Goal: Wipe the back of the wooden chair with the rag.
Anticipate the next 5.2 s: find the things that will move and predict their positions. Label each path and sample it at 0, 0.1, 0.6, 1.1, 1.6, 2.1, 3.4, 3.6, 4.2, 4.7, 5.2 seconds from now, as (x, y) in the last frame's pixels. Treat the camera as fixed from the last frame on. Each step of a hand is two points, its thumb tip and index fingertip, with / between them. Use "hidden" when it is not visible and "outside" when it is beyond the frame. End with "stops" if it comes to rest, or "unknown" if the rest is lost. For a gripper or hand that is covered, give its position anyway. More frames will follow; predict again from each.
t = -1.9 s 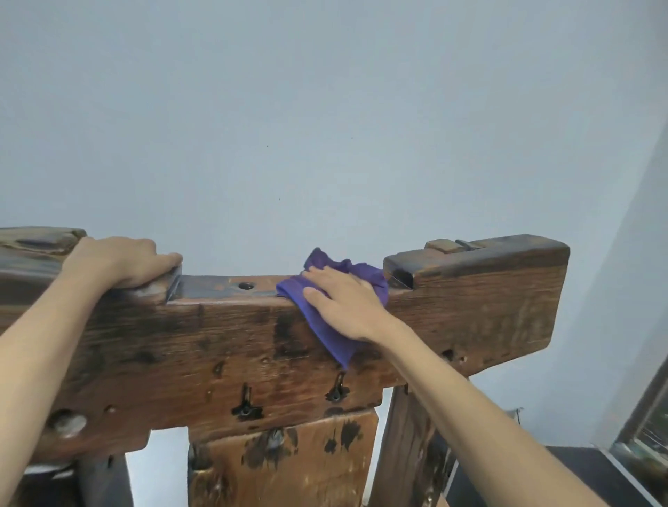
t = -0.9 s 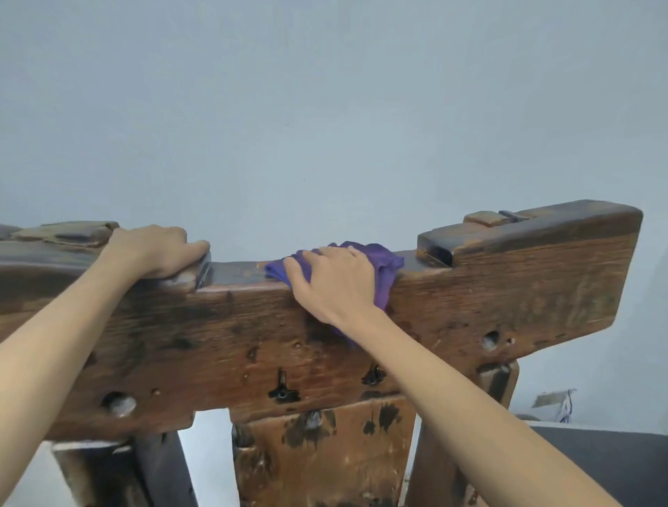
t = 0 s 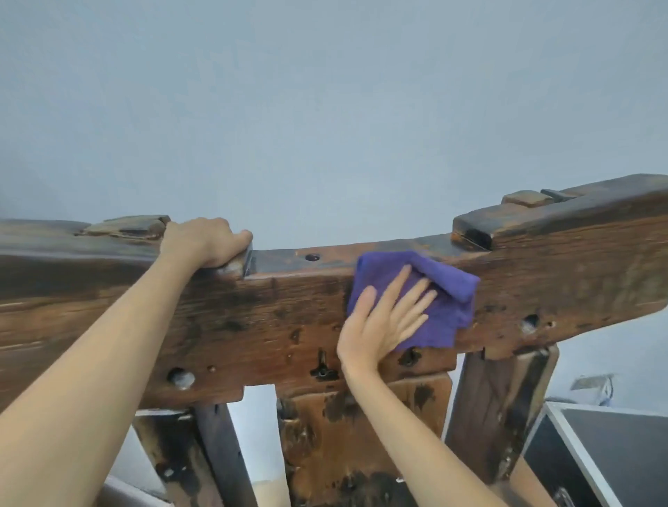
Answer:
purple rag: (413, 297) (317, 311) (443, 307) (450, 280) outside (579, 322) (637, 195) (595, 191) (622, 189) (587, 188) (523, 200)
left hand: (244, 231)/(222, 241) (242, 231)/(220, 240) (238, 229)/(223, 238) (394, 245)/(389, 264) (494, 183)/(469, 214) (496, 197)/(472, 214) (491, 185)/(484, 209) (481, 177)/(483, 210) (480, 184)/(475, 228) (480, 184)/(461, 231) (461, 172)/(466, 210)
right hand: (374, 286)/(406, 267) (271, 343)/(279, 300) (442, 316)/(437, 290) (431, 291)/(430, 258) outside (589, 336)/(592, 347) (613, 173)/(588, 187) (572, 184)/(576, 201) (597, 178)/(606, 192) (553, 193)/(566, 203) (516, 177)/(512, 203)

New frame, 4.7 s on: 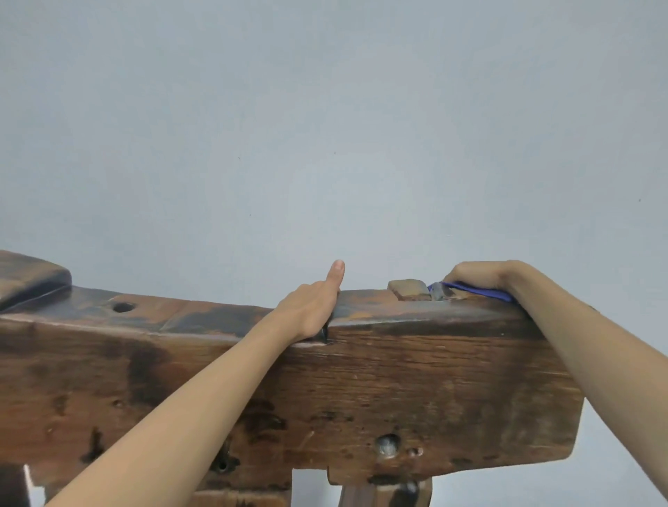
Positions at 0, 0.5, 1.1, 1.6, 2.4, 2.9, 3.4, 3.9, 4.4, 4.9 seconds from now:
purple rag: (480, 291) (396, 289) (343, 295) (441, 332) (594, 323) (573, 442) (554, 295) (574, 334) (567, 428) (503, 331)
left hand: (340, 261)/(332, 311) (319, 244)/(342, 288) (278, 234)/(301, 261) (374, 284)/(373, 288) (572, 307)/(528, 293) (584, 307)/(533, 285) (564, 295)/(544, 301) (567, 295)/(538, 291) (569, 296)/(539, 297) (454, 276)/(448, 302)
right hand: (449, 288)/(457, 302) (389, 262)/(389, 290) (311, 294)/(320, 316) (464, 370)/(456, 339) (600, 292)/(561, 300) (571, 398)/(542, 417) (580, 288)/(543, 304) (540, 360)/(533, 383) (569, 407)/(533, 387) (493, 314)/(497, 273)

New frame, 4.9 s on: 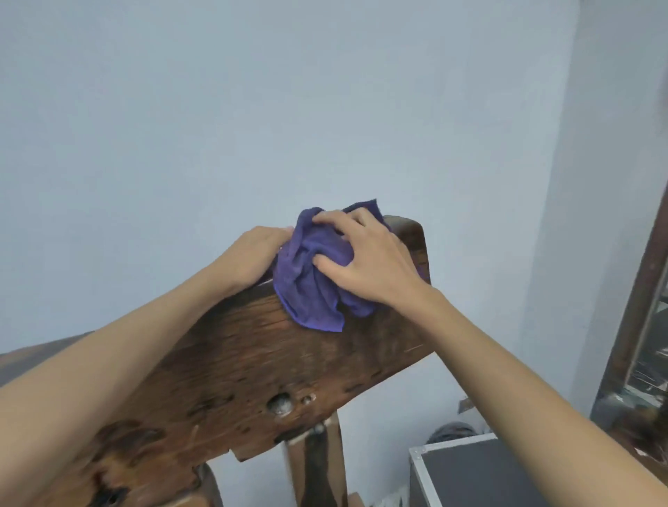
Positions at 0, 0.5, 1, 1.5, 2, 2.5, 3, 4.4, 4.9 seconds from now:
purple rag: (329, 267) (321, 298) (201, 323) (322, 323) (170, 469) outside outside outside outside
left hand: (288, 230)/(294, 257) (262, 262)/(275, 260) (152, 326)/(162, 324) (34, 349)/(57, 343) outside outside outside outside outside
right hand: (314, 255)/(312, 217) (310, 295)/(306, 256) (171, 307)/(177, 250) (310, 302)/(304, 269) (170, 477)/(128, 460) outside outside outside outside

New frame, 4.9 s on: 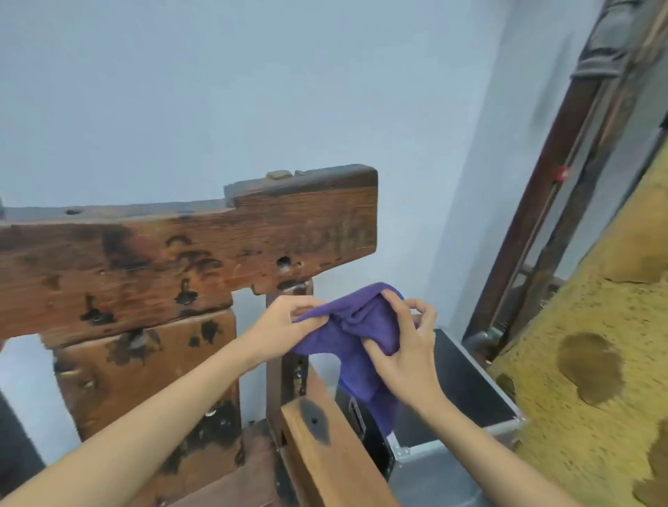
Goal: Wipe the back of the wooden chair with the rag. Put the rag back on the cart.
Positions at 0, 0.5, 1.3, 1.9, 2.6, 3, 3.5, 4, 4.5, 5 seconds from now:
purple rag: (357, 340) (575, 477) outside outside outside outside outside outside outside outside
left hand: (322, 318)/(335, 320) (586, 394)/(625, 406) outside outside outside outside outside outside outside outside
right hand: (369, 340)/(379, 294) (633, 456)/(638, 436) outside outside outside outside outside outside outside outside

